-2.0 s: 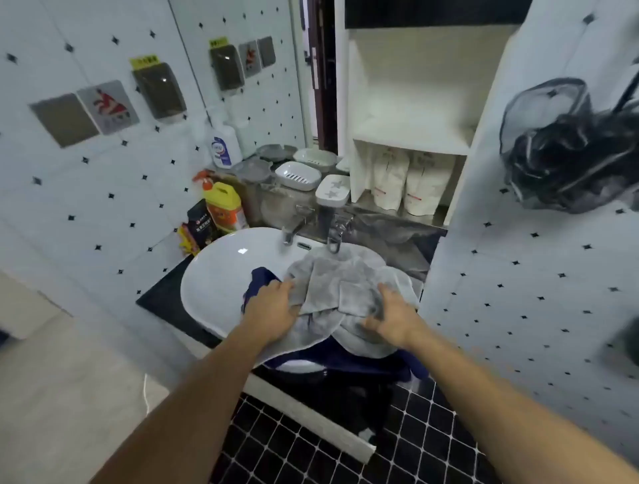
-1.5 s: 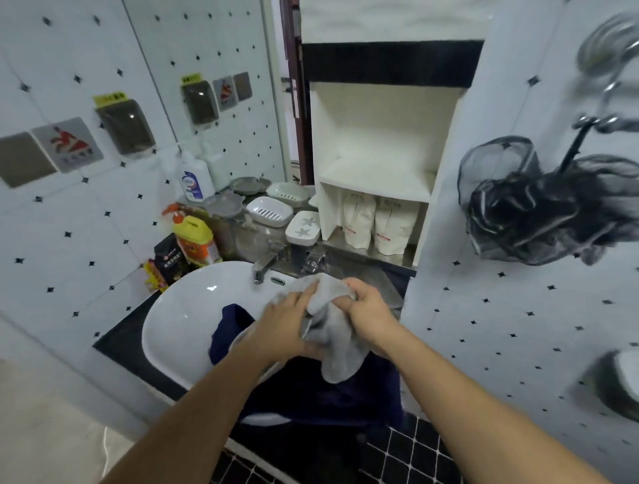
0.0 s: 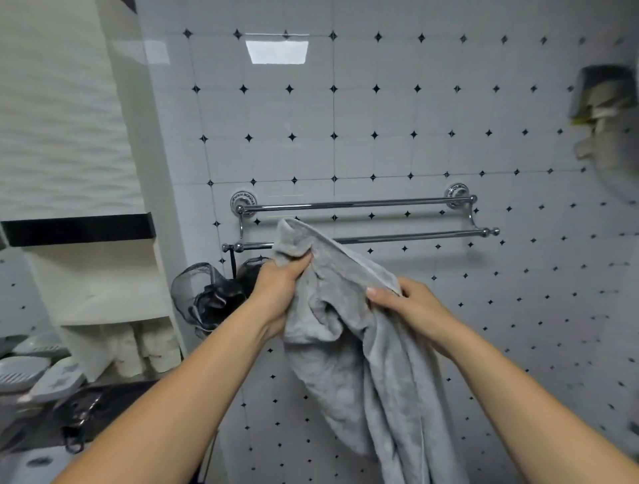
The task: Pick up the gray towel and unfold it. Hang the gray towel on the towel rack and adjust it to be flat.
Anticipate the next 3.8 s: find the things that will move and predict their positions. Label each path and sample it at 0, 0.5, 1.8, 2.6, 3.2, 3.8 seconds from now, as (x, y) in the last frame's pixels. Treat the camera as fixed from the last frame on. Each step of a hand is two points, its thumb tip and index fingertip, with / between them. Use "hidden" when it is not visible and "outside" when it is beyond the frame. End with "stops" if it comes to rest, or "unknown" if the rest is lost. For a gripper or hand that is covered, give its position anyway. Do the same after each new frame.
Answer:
gray towel: (364, 354) (361, 353) (373, 334) (326, 340) (379, 386) (406, 369)
left hand: (316, 257)/(317, 256) (327, 280)/(331, 241) (356, 196)/(359, 208) (293, 147)/(303, 154) (335, 273)/(338, 278) (386, 295)/(388, 294)
right hand: (366, 291)/(366, 293) (379, 232)/(384, 243) (390, 326)/(387, 323) (407, 376)/(411, 375) (413, 294)/(401, 269) (376, 263)/(392, 266)

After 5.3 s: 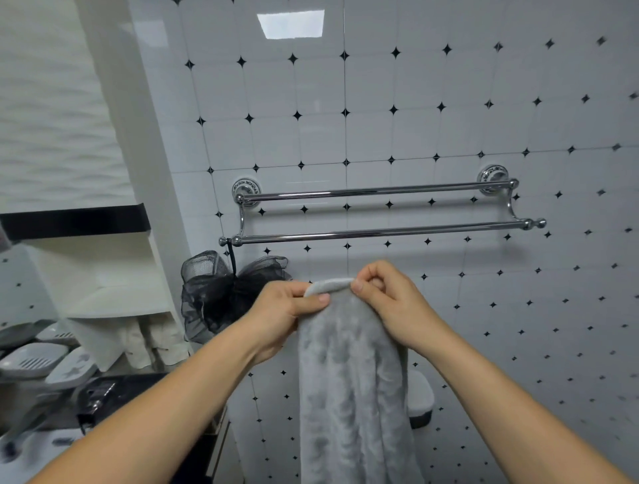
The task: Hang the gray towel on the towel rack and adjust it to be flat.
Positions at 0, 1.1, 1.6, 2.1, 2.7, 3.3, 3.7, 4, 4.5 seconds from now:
gray towel: (354, 389) (371, 402) (369, 408) (390, 427) (387, 423) (385, 431) (398, 438) (403, 471) (380, 434)
left hand: (328, 302)/(333, 301) (279, 306)/(283, 305) (285, 325)/(259, 317) (297, 325)/(296, 318) (277, 296)/(279, 296) (308, 294)/(310, 293) (321, 305)/(317, 305) (297, 347)/(306, 351) (301, 334)/(298, 337)
right hand: (350, 282)/(356, 286) (475, 294)/(492, 295) (472, 300)/(479, 292) (501, 308)/(489, 304) (481, 343)/(497, 342) (473, 363)/(497, 346) (456, 368)/(471, 362) (474, 349)/(478, 338) (484, 332)/(489, 330)

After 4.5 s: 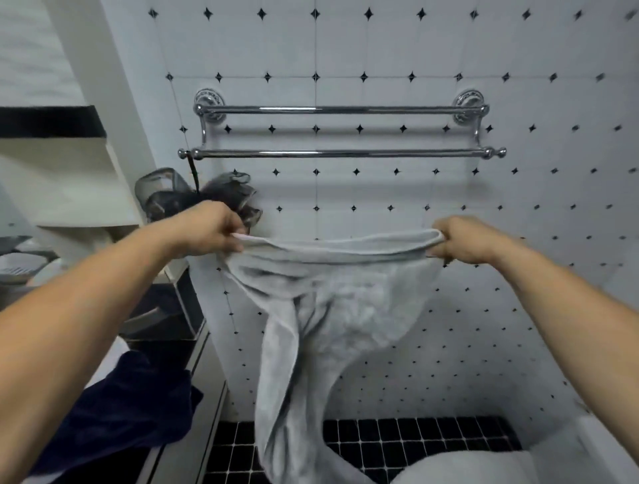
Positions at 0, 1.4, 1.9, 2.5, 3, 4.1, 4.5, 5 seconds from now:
gray towel: (315, 324) (339, 263) (332, 279) (344, 264) (354, 295) (298, 365) (299, 336) (314, 315)
left hand: (250, 240)/(246, 241) (253, 192)/(250, 194) (261, 182)/(260, 186) (268, 176)/(266, 180) (267, 202)/(264, 209) (219, 228)/(220, 232) (213, 220)/(214, 222) (222, 211)/(220, 217)
right hand: (422, 249)/(426, 246) (429, 196)/(428, 201) (422, 203)/(419, 198) (429, 206)/(435, 203) (419, 223)/(434, 226) (380, 317)/(378, 304) (373, 279)/(381, 272) (412, 266)/(412, 263)

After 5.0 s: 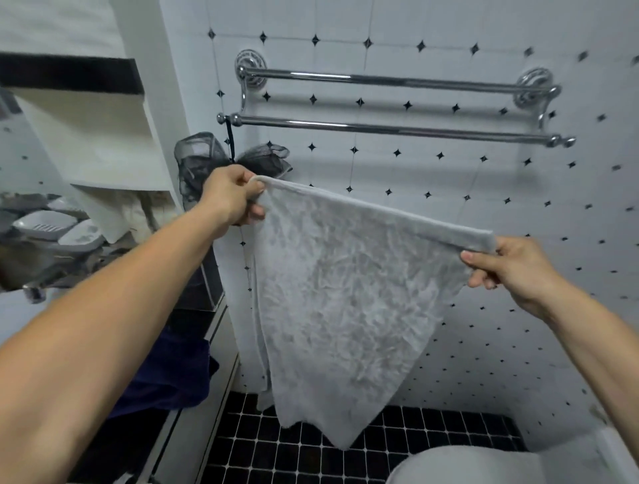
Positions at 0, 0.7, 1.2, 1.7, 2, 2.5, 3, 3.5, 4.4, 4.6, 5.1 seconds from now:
gray towel: (349, 299) (366, 249) (355, 208) (367, 197) (379, 198) (374, 212) (371, 221) (369, 212) (371, 211) (375, 211) (375, 206)
left hand: (260, 183)/(258, 188) (301, 139)/(301, 139) (308, 72)/(311, 60) (309, 57)/(303, 52) (320, 75)/(304, 62) (314, 78)/(314, 96) (320, 165)/(315, 171) (317, 247)/(308, 258) (304, 62)/(297, 72) (315, 80)/(307, 77) (330, 97)/(317, 93)
right hand: (459, 257)/(461, 254) (471, 172)/(472, 169) (475, 78)/(484, 80) (502, 63)/(483, 81) (481, 87)/(491, 76) (477, 93)/(472, 101) (463, 181)/(461, 183) (437, 267)/(442, 284) (496, 80)/(499, 96) (494, 86)/(505, 95) (495, 98)/(500, 98)

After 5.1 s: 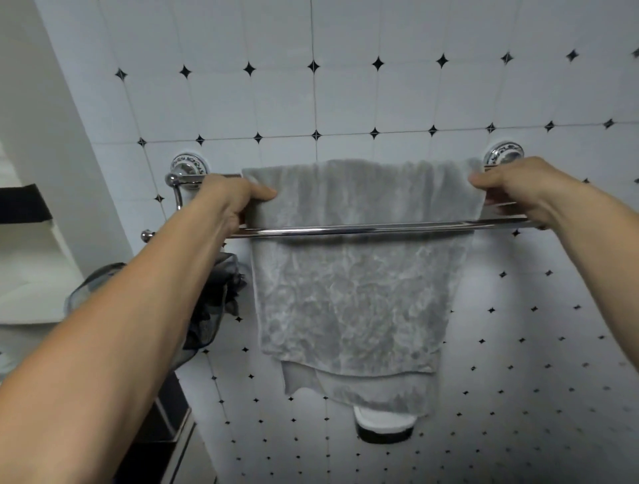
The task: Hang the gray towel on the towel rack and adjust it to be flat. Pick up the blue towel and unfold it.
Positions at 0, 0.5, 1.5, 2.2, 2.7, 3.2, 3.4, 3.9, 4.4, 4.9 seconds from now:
gray towel: (357, 279) (357, 278) (352, 286) (352, 272) (352, 267) (370, 274) stops
left hand: (277, 196)/(265, 190) (287, 193)/(282, 198) (261, 180)/(251, 176) (266, 186)/(262, 178) (265, 178)/(242, 175) (188, 216)/(167, 197) (95, 286)/(81, 263) outside outside outside
right hand: (467, 181)/(473, 181) (453, 189)/(468, 203) (476, 162)/(499, 181) (481, 169)/(485, 171) (480, 180)/(492, 183) (318, 235)/(330, 233) (215, 288)/(231, 285) outside outside outside

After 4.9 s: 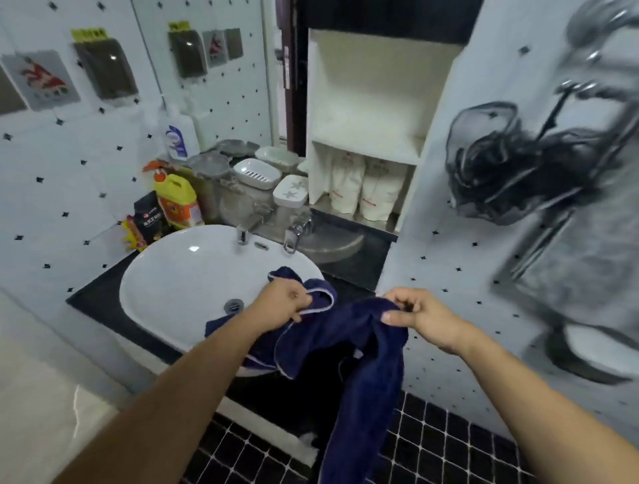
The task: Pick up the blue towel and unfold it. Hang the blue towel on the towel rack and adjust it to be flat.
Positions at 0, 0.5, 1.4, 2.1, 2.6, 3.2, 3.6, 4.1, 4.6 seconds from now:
dark blue towel: (339, 349) (462, 329) (633, 379) (633, 300) outside (579, 318) (526, 314) (582, 391) (630, 397)
left hand: (307, 303)/(304, 308) outside/(614, 214) outside outside outside outside outside outside outside
right hand: (383, 321)/(383, 318) outside outside outside outside outside outside outside outside

